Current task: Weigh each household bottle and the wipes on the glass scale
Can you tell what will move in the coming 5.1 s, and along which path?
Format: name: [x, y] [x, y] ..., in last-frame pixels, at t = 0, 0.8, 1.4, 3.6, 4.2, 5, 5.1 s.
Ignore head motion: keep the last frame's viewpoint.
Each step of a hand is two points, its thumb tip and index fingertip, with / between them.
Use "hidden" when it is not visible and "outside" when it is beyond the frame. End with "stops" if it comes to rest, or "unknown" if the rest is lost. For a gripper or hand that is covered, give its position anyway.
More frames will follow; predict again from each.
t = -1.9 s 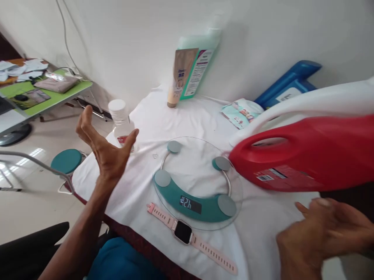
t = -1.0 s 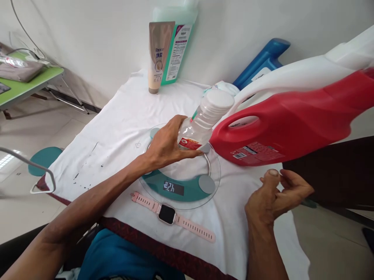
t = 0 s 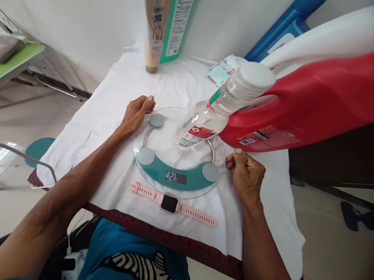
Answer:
clear bottle with white cap: [207, 121] [207, 121] hidden [215, 38] [217, 41] stops
beige conditioner tube: [156, 33] [156, 33] [156, 33] [156, 33] [155, 21] [232, 108] [230, 104]
left hand: [156, 93]/[153, 110] [155, 96]/[154, 114] [153, 95]/[154, 113] [154, 95]/[150, 110] [153, 95]/[151, 110] [154, 103]/[154, 112] [154, 104]/[154, 111]
right hand: [239, 148]/[226, 163] [221, 145]/[231, 137] unknown

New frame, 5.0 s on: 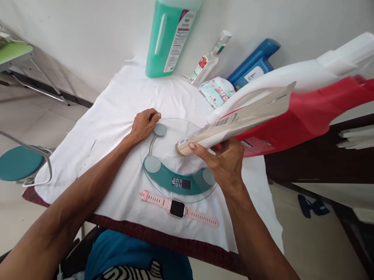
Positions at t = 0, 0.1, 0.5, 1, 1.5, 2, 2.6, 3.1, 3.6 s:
beige conditioner tube: [234, 124] [232, 121] [240, 117] [240, 117] [240, 117] [240, 117] [218, 119] [225, 72] hidden
right hand: [187, 143]/[203, 132] [187, 144]/[203, 131] [261, 164]/[232, 158] [255, 160]/[230, 160] [238, 156]/[225, 162] [236, 155]/[226, 161] [180, 128]/[202, 118] [202, 73]/[225, 71] unknown

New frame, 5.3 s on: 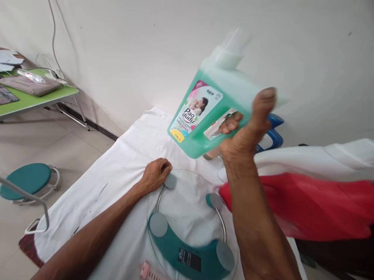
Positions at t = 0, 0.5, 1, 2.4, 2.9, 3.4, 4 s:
green detergent jug: [216, 105] [244, 149] [276, 203] [269, 199] [253, 206] outside outside

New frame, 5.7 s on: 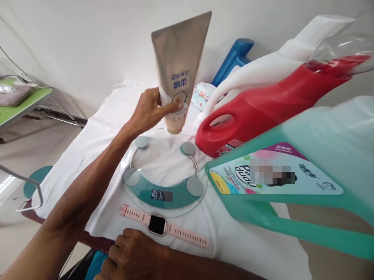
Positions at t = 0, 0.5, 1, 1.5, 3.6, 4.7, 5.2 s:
beige conditioner tube: [178, 74] [176, 122] [174, 125] [174, 125] [153, 52] [151, 57] [151, 57]
left hand: [179, 102]/[175, 100] [172, 143]/[173, 136] [135, 115]/[146, 126] [144, 134]/[146, 137] [161, 78]/[156, 76] [181, 67]/[168, 48] [191, 79]/[181, 68]
right hand: outside/[115, 269] outside/[116, 262] [92, 270]/[122, 257] [95, 267]/[124, 261] unknown

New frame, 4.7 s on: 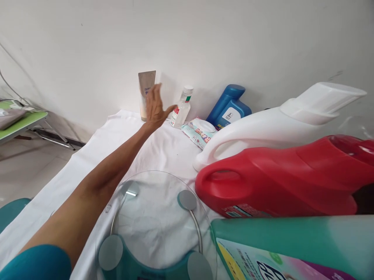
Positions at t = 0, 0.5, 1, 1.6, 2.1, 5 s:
clear bottle with white cap: [182, 109] [179, 107] [171, 133] [165, 160] [135, 102] [135, 102]
left hand: [175, 107]/[162, 90] [185, 117]/[175, 107] [180, 154]/[165, 136] [168, 214]/[157, 180] [120, 166]/[122, 175] [187, 139]/[196, 116]

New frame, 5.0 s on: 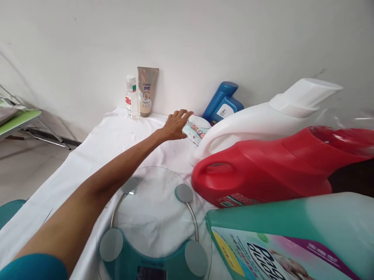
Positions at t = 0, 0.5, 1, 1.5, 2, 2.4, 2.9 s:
pack of wet wipes: [197, 129] [195, 133] [164, 129] [164, 214] [152, 213] stops
left hand: [184, 135]/[192, 112] [194, 146]/[199, 123] [163, 143]/[156, 123] [153, 239]/[150, 210] [125, 159]/[125, 170] [126, 167]/[126, 174] [126, 170]/[126, 174]

